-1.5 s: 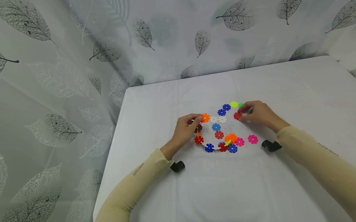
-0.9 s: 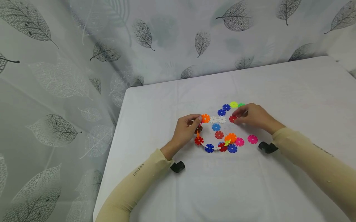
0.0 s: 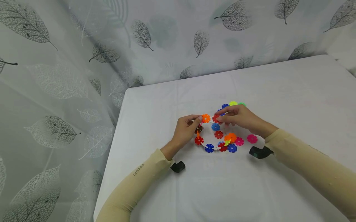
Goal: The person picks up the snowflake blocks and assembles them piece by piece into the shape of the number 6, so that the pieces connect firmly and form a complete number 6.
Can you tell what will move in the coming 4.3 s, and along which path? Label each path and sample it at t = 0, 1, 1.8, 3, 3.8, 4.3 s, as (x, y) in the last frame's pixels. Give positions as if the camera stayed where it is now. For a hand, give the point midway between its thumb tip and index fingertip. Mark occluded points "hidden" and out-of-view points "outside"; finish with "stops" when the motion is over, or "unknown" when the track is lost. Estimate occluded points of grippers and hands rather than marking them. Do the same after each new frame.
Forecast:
red snowflake block: (217, 118) (214, 118) (213, 118) (209, 119) (201, 118) (198, 115)
right hand: (219, 117) (215, 116) (215, 118) (224, 105) (246, 93) (244, 105)

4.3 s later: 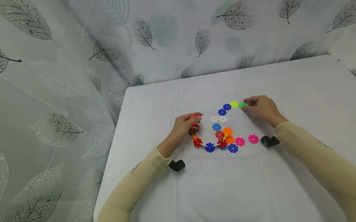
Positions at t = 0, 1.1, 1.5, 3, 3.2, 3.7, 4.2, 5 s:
multicolored snowflake block chain: (209, 142) (208, 135) stops
green snowflake block: (243, 105) (221, 108) (213, 108) (208, 112) (204, 112) stops
right hand: (245, 105) (225, 107) (218, 108) (216, 112) (223, 103) (242, 89) (242, 99) (237, 107)

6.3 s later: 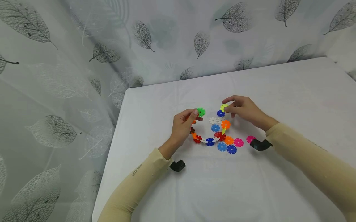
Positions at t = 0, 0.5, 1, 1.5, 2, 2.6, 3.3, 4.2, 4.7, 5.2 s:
green snowflake block: (201, 112) (202, 112) (201, 112) (201, 113) (201, 114) (199, 116) (191, 113) (187, 115) (191, 114) (192, 113)
yellow snowflake block: (225, 108) (212, 111) (209, 111) (207, 113) (206, 113) (206, 116) (197, 112) (192, 116) (197, 114) (199, 113)
pink snowflake block: (251, 139) (251, 139) (251, 139) (251, 139) (251, 139) (251, 139) (251, 139) (250, 141) (247, 132) (228, 115)
left hand: (201, 112) (202, 112) (201, 112) (201, 113) (202, 113) (203, 114) (193, 111) (191, 114) (193, 112) (199, 113)
right hand: (225, 106) (213, 108) (211, 109) (211, 111) (210, 112) (220, 106) (249, 104) (252, 141) (248, 132) (231, 114)

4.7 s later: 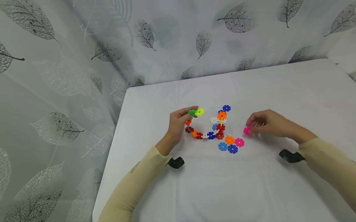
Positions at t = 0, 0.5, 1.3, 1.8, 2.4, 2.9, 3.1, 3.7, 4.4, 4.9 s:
green snowflake block: (193, 113) (195, 112) (196, 112) (196, 112) (197, 111) (200, 111) (201, 111) (201, 113) (201, 114) (195, 114)
yellow snowflake block: (200, 112) (202, 112) (204, 112) (203, 111) (205, 110) (209, 110) (209, 111) (209, 112) (209, 114) (205, 114)
pink snowflake block: (248, 131) (230, 114) (214, 111) (213, 109) (213, 109) (217, 109) (216, 109) (217, 111) (215, 111) (210, 111)
left hand: (196, 111) (202, 112) (203, 112) (204, 112) (205, 111) (210, 110) (211, 111) (211, 112) (211, 114) (208, 110)
right hand: (250, 131) (233, 114) (218, 110) (218, 109) (218, 109) (221, 109) (221, 111) (221, 113) (220, 112) (235, 100)

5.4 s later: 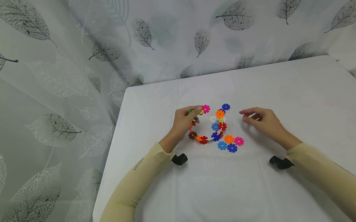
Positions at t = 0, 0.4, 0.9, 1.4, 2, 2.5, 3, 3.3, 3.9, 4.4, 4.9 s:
green snowflake block: (191, 112) (190, 113) (189, 113) (191, 113) (194, 114) (193, 115) (193, 115) (193, 115) (194, 118) (195, 120) (190, 117)
pink snowflake block: (239, 141) (239, 141) (237, 142) (241, 142) (219, 115) (217, 114) (214, 113) (214, 114) (213, 114) (211, 114) (209, 114)
right hand: (243, 116) (240, 140) (239, 143) (240, 142) (221, 115) (219, 113) (218, 113) (217, 114) (216, 113) (236, 102) (223, 116)

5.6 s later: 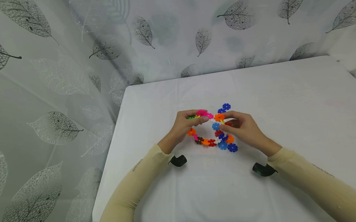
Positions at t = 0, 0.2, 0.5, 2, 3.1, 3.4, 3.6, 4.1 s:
multicolored snowflake block chain: (210, 132) (210, 132) (210, 133) (212, 136) (214, 138) (206, 137) stops
green snowflake block: (191, 117) (191, 117) (193, 118) (197, 120) (204, 121) (200, 120) (200, 121) (205, 120)
yellow snowflake block: (197, 116) (198, 117) (199, 117) (202, 119) (211, 121) (207, 122) (207, 123) (211, 122)
pink snowflake block: (202, 113) (203, 114) (204, 114) (207, 115) (217, 120) (213, 122) (214, 125) (217, 124)
pink snowflake block: (210, 116) (210, 116) (212, 117) (213, 117) (223, 124) (217, 127) (217, 129) (220, 129)
left hand: (209, 115) (209, 115) (211, 116) (216, 117) (202, 127) (197, 125) (196, 125) (201, 127)
right hand: (221, 123) (221, 123) (221, 124) (225, 125) (235, 127) (235, 136) (231, 139) (231, 140)

